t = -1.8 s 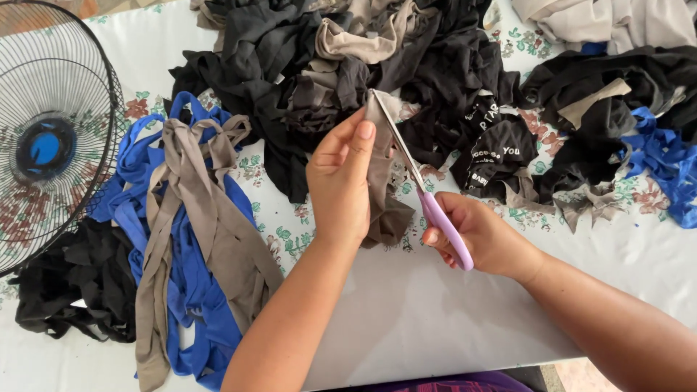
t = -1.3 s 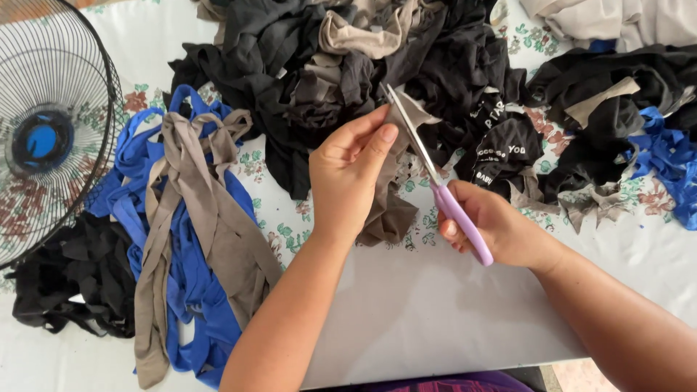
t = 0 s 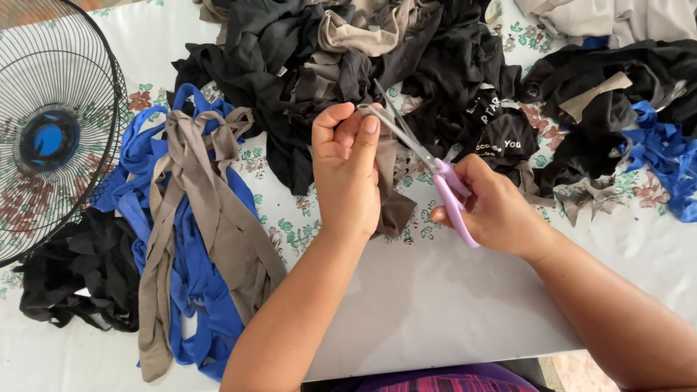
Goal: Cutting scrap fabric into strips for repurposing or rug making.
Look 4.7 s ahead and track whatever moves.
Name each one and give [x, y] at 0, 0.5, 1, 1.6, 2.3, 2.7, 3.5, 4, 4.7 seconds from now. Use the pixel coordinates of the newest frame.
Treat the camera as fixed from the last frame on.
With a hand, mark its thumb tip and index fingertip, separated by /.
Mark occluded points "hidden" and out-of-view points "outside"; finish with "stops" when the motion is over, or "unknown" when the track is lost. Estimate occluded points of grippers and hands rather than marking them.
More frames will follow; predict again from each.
purple-handled scissors: [433, 167] [427, 168] [469, 131] [546, 117] [453, 145] [442, 152] [473, 116] [385, 19] [659, 69]
taupe fabric strip: [390, 191] [391, 192] [401, 193] [363, 186] [403, 208] [398, 210] [399, 211] [333, 184] [353, 197]
long taupe hemmed fabric strip: [364, 39] [364, 39] [364, 39] [364, 39] [364, 39] [364, 39] [364, 39] [345, 33] [541, 86]
left hand: [370, 122]/[355, 109] [373, 124]/[356, 119] [397, 131]/[380, 121] [457, 175]/[459, 173] [411, 140]/[412, 129] [407, 143]/[407, 140] [415, 145]/[415, 140] [423, 158]/[419, 154] [306, 111]/[298, 101]
right hand: [430, 211]/[457, 190] [427, 203]/[446, 200] [450, 185]/[461, 177] [471, 174]/[484, 153] [454, 197]/[475, 158] [447, 200]/[474, 160] [460, 166]/[479, 161] [373, 40]/[394, 22] [638, 102]/[651, 78]

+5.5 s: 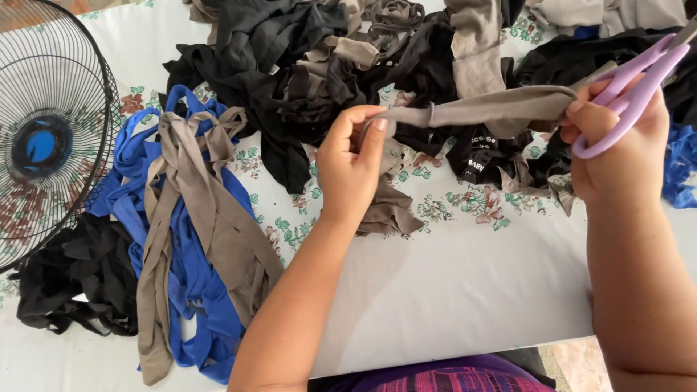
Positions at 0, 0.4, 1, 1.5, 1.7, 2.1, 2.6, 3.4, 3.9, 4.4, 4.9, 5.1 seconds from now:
purple-handled scissors: [659, 60] [654, 63] [476, 128] [511, 101] [531, 91] [497, 107] [512, 112] [544, 113] [567, 98] [543, 110] [539, 112] [530, 117]
taupe fabric strip: [383, 207] [387, 205] [352, 176] stops
long taupe hemmed fabric strip: [512, 107] [495, 111] [499, 111] [478, 86] [479, 82] [479, 80] [486, 85] [492, 86] stops
left hand: [382, 123]/[381, 116] [381, 123]/[385, 120] [438, 192]/[448, 146] [433, 172]/[421, 116] [416, 142]/[410, 149] [421, 143]/[410, 143] [465, 194]/[456, 150] [467, 184]/[455, 170] [460, 179]/[443, 177] [454, 178]/[423, 118] [458, 176]/[444, 141] [422, 152]/[393, 125]
right hand: [579, 112]/[600, 99] [561, 119]/[604, 90] [449, 197]/[454, 161] [464, 166]/[472, 147] [472, 155]/[480, 135] [460, 171]/[477, 138] [463, 166]/[477, 144] [475, 180]/[488, 148] [488, 161]/[503, 139] [472, 169]/[486, 153] [470, 163]/[488, 153] [464, 173]/[487, 145]

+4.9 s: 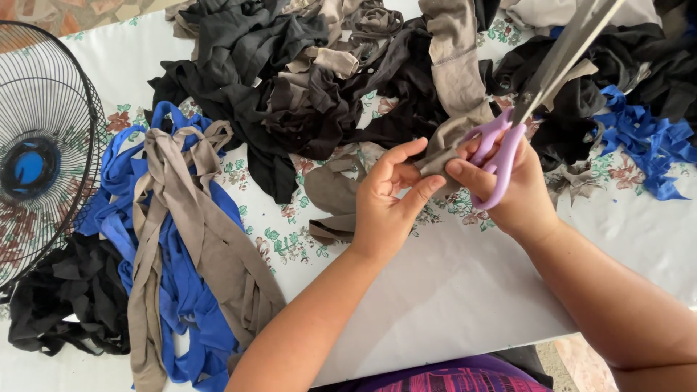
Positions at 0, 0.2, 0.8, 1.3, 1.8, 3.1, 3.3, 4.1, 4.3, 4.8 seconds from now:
purple-handled scissors: [517, 118] [509, 123] [527, 116] [417, 156] [409, 167] [507, 110] [517, 109] [402, 170] [389, 192] [395, 182]
long taupe hemmed fabric strip: [461, 96] [464, 96] [463, 98] [477, 125] [473, 119] [463, 98] [463, 98] [473, 121] stops
left hand: [442, 184]/[427, 150] [406, 161]/[376, 136] [435, 171]/[395, 119] [341, 120]/[347, 123] [338, 120]/[341, 118] [440, 184]/[434, 180] [446, 184]/[438, 174] [324, 114]/[330, 114] [317, 113]/[322, 114] [327, 118]/[335, 117]
right hand: [453, 170]/[472, 159] [447, 180]/[469, 152] [475, 191]/[470, 157] [435, 202]/[418, 198] [422, 211]/[416, 202] [450, 167]/[467, 148] [455, 168]/[470, 147] [413, 218]/[411, 213] [402, 238]/[405, 231] [401, 226]/[407, 223]

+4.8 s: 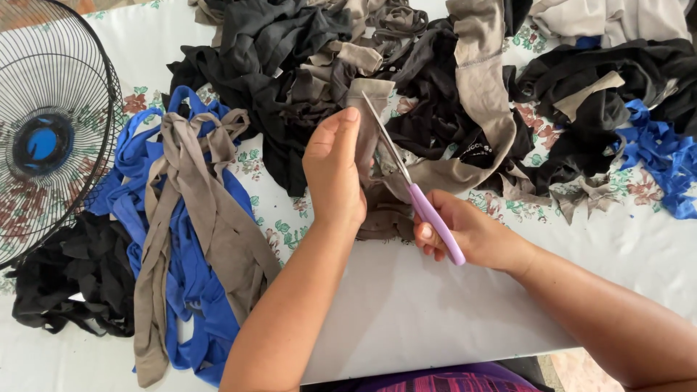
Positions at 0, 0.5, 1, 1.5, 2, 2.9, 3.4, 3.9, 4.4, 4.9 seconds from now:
purple-handled scissors: [411, 183] [414, 186] [428, 178] [442, 175] [545, 116] [505, 131] [440, 156] [455, 147] [504, 94] [437, 210]
long taupe hemmed fabric strip: [495, 125] [495, 127] [497, 127] [498, 129] [487, 101] [483, 97] [494, 119] [496, 120] [464, 171] [456, 140]
black fabric scrap with white lettering: [475, 150] [475, 150] [475, 150] [475, 150] [475, 150] [475, 150] [475, 150] [475, 150] [590, 149] [503, 152]
left hand: [349, 115]/[355, 113] [343, 110]/[349, 108] [375, 120]/[380, 116] [390, 132]/[394, 133] [447, 172]/[449, 156] [440, 166]/[436, 164] [399, 143]/[395, 132] [403, 143]/[404, 141] [406, 142]/[413, 148] [426, 160]/[435, 171]
right hand: [415, 229]/[419, 226] [416, 226]/[429, 231] [431, 217]/[440, 219] [447, 215]/[456, 215] [478, 181]/[489, 141] [455, 193]/[472, 152] [442, 204]/[475, 165] [457, 179]/[472, 178] [486, 135]/[518, 126] [428, 254]/[436, 226]

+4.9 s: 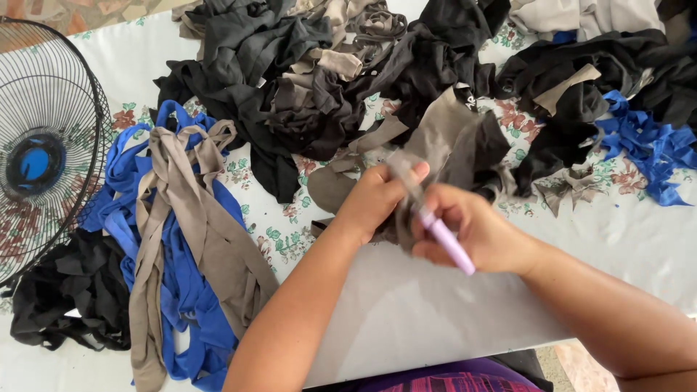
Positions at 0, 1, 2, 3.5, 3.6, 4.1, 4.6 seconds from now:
purple-handled scissors: [425, 212] [528, 122] [523, 112] [406, 177] [402, 182] [404, 180] [412, 180]
long taupe hemmed fabric strip: [441, 142] [420, 243] [409, 244] [381, 232] [378, 233] [378, 228] [374, 228]
black fabric scrap with white lettering: [485, 152] [457, 164] stops
left hand: [414, 163]/[424, 173] [450, 184]/[435, 177] [437, 180]/[435, 155] [334, 119]/[344, 116] [330, 119]/[342, 116] [347, 123]/[349, 120] [336, 117]/[341, 110]
right hand: [418, 257]/[425, 228] [458, 179]/[482, 147] [463, 174]/[466, 150] [416, 218]/[419, 216] [411, 226]/[415, 219] [410, 223]/[413, 211] [417, 219]/[431, 221]

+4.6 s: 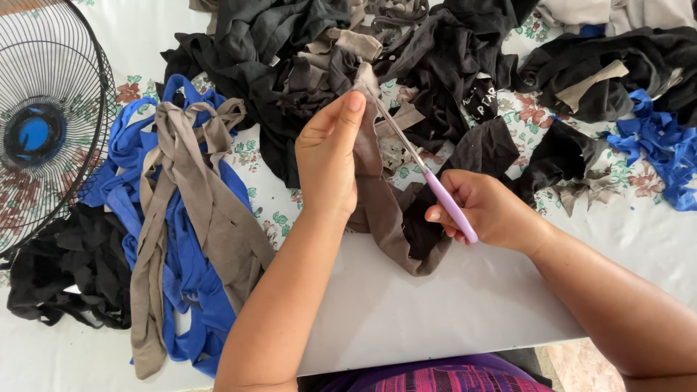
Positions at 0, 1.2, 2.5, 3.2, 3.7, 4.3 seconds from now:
purple-handled scissors: [425, 171] [454, 153] [415, 179] [425, 174] [482, 126] [652, 60]
long taupe hemmed fabric strip: [386, 218] [384, 219] [387, 224] [382, 220] [390, 223] [462, 120]
left hand: [354, 100]/[358, 94] [377, 108]/[369, 84] [353, 116]/[330, 128] [364, 109]/[332, 122] [409, 130]/[390, 118] [381, 170]/[402, 107]
right hand: [428, 211]/[442, 214] [453, 194]/[459, 190] [409, 223]/[429, 213] [420, 216]/[440, 210] [446, 180]/[456, 152] [561, 98]/[596, 78]

